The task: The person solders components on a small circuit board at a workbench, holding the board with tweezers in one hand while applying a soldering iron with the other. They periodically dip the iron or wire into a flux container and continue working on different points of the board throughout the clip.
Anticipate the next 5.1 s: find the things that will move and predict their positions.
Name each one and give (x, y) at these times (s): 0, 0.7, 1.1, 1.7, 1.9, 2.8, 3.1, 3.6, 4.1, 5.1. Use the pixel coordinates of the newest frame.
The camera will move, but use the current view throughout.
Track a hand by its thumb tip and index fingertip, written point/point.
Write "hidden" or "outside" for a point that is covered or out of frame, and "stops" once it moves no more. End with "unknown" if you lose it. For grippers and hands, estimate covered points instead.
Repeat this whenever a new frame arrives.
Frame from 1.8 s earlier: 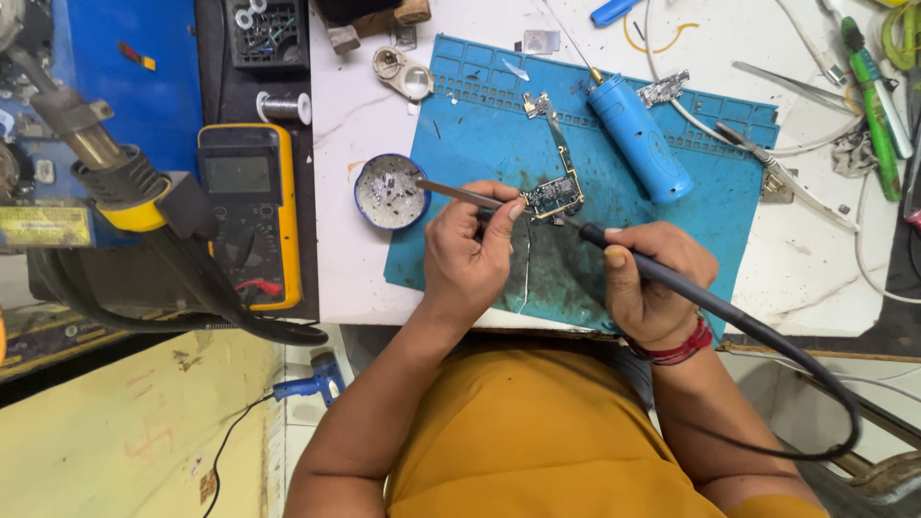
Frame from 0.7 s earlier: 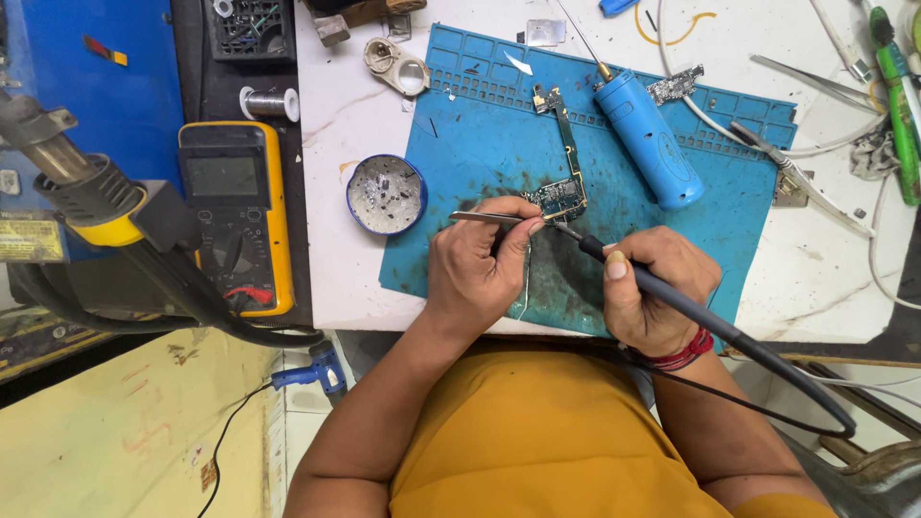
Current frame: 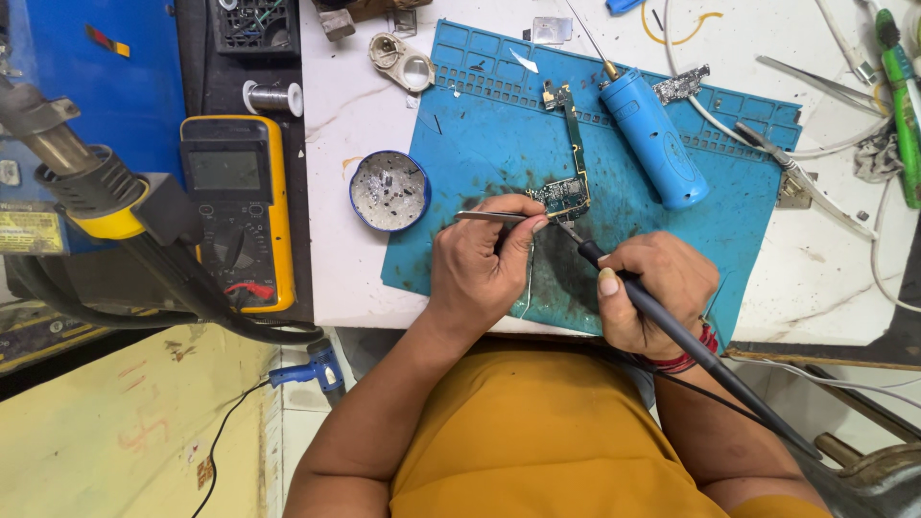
black soldering iron: (638, 296) (635, 299) (625, 299) (610, 317) (610, 313) (632, 298) (686, 272) (655, 295) (646, 295) (624, 309)
right hand: (605, 266)/(616, 262) (601, 264)/(613, 264) (581, 275)/(598, 264) (575, 295)/(585, 267) (569, 291)/(585, 266) (591, 274)/(598, 264) (648, 253)/(640, 250) (621, 260)/(630, 267) (611, 261)/(618, 265) (577, 275)/(587, 258)

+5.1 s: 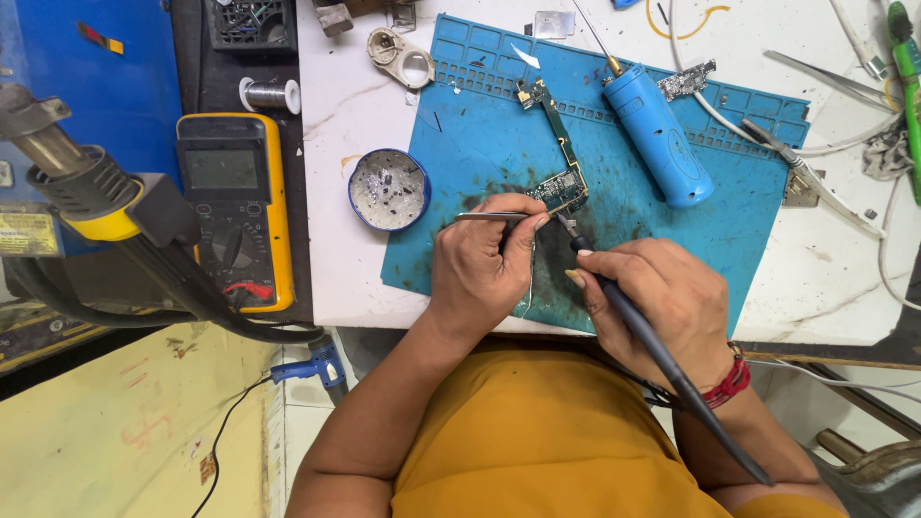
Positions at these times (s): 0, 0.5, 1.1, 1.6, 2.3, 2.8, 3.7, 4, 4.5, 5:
black soldering iron: (626, 308) (629, 303) (627, 304) (630, 301) (662, 280) (617, 271) (604, 250) (600, 251) (666, 283) (645, 290)
metal tweezers: (495, 216) (494, 213) (495, 209) (496, 208) (493, 210) (483, 208) (478, 203) (473, 198) (492, 212) (495, 210)
left hand: (538, 212)/(534, 209) (533, 210)/(531, 207) (534, 207)/(533, 205) (536, 207)/(533, 202) (535, 208)/(531, 204) (531, 207)/(525, 200) (524, 198)/(518, 189) (522, 199)/(514, 192) (536, 211)/(531, 204) (537, 210)/(533, 208)
right hand: (579, 273)/(589, 257) (580, 277)/(587, 254) (578, 275)/(586, 252) (581, 269)/(587, 245) (616, 245)/(631, 229) (577, 248)/(588, 224) (567, 241)/(587, 199) (567, 243)/(582, 198) (620, 253)/(632, 239) (601, 255)/(606, 253)

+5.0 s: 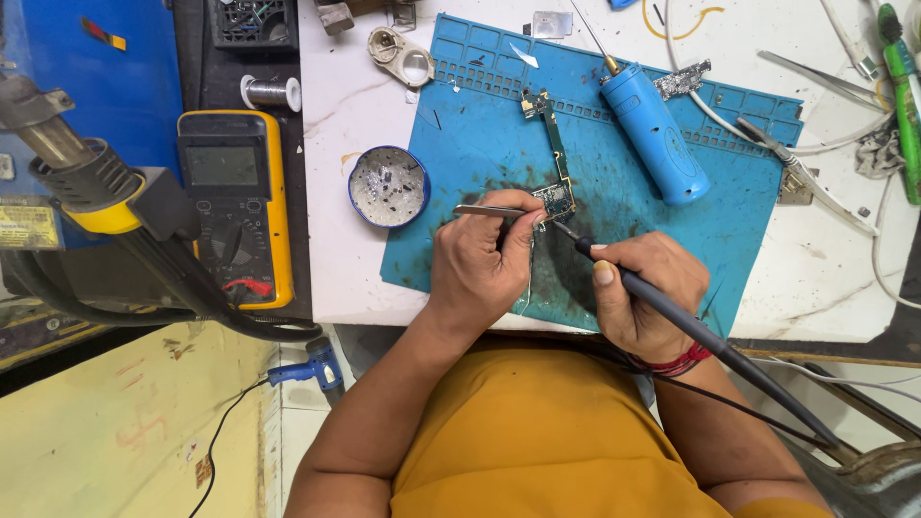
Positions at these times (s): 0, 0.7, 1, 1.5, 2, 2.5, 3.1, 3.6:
black soldering iron: (642, 289) (640, 295) (640, 296) (638, 296) (633, 297) (641, 276) (652, 238) (689, 227)
right hand: (599, 254)/(604, 253) (597, 256)/(602, 256) (598, 258)/(602, 256) (595, 256)/(598, 254) (594, 260)/(598, 258) (581, 248)/(590, 241) (580, 223)/(592, 224) (642, 211)/(632, 225)

